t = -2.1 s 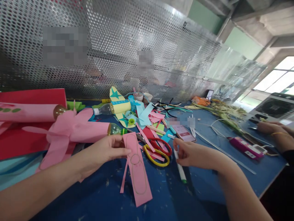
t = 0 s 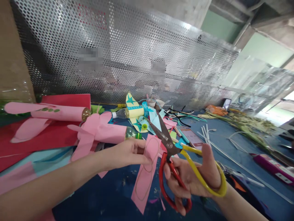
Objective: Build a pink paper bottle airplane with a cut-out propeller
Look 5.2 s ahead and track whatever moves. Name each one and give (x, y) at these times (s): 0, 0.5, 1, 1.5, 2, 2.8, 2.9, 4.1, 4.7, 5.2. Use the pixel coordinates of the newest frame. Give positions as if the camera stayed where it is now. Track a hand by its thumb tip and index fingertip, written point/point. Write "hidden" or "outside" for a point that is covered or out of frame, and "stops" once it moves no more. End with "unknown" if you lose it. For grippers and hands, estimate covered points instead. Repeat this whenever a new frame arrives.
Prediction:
pink paper strip with propeller outline: (147, 172) (149, 144) (149, 134) (153, 133) (158, 144) (150, 125) (150, 124) (158, 136) stops
scissors with red and yellow handles: (179, 160) (199, 145) (179, 157) (180, 153) (182, 150) (180, 159) (181, 162) stops
left hand: (153, 164)/(153, 162) (156, 139)/(154, 137) (156, 126)/(154, 125) (159, 125)/(156, 122) (162, 133)/(156, 131) (158, 116)/(154, 113) (157, 114)/(152, 113) (162, 133)/(157, 119) (162, 133)/(157, 118) (164, 133)/(156, 117)
right hand: (207, 142)/(171, 177) (234, 134)/(190, 155) (187, 153)/(170, 168) (187, 149)/(173, 164) (176, 145)/(171, 153) (189, 154)/(171, 170) (188, 158)/(171, 173) (182, 173)/(163, 155) (186, 173)/(169, 168) (181, 174)/(167, 165)

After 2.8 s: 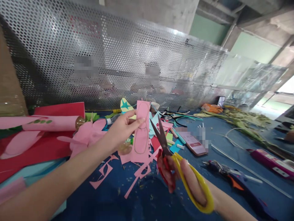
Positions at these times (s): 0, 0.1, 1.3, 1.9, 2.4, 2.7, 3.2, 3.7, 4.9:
pink paper strip with propeller outline: (142, 131) (141, 129) (150, 141) (150, 141) (150, 142) (150, 143) (150, 143) (152, 143) (157, 148)
left hand: (149, 121)/(146, 118) (148, 119)/(144, 118) (154, 138)/(149, 123) (154, 138)/(150, 122) (156, 138)/(149, 122) (154, 137)/(148, 124) (155, 137)/(149, 125) (155, 138)/(151, 125) (160, 142)/(155, 129)
right hand: (181, 158)/(166, 175) (179, 162)/(166, 178) (174, 179)/(158, 160) (175, 179)/(164, 174) (173, 179)/(162, 170) (174, 181)/(162, 167) (174, 182)/(163, 170) (175, 178)/(159, 165) unknown

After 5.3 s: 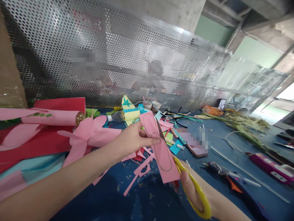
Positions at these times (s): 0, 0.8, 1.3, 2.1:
left hand: (162, 141)/(157, 134) (165, 141)/(158, 144) (164, 137)/(159, 141) (163, 136)/(160, 138)

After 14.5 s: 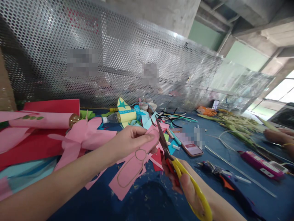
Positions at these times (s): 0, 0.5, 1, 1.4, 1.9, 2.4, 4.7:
pink paper strip with propeller outline: (136, 161) (133, 156) (131, 153) (125, 145) (136, 162) (137, 135) (126, 144)
left hand: (158, 135)/(155, 151) (156, 134)/(155, 150) (156, 134)/(152, 148) (145, 122)/(150, 131) (158, 155)/(154, 151) (155, 132)/(157, 147) (150, 138)/(155, 140)

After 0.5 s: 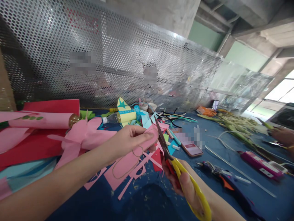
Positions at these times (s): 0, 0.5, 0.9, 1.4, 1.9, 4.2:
pink paper strip with propeller outline: (133, 157) (131, 154) (125, 146) (136, 162) (137, 135) (126, 144)
left hand: (156, 134)/(155, 150) (156, 134)/(151, 149) (144, 122)/(149, 131) (158, 155)/(154, 151) (155, 132)/(157, 147) (149, 138)/(155, 140)

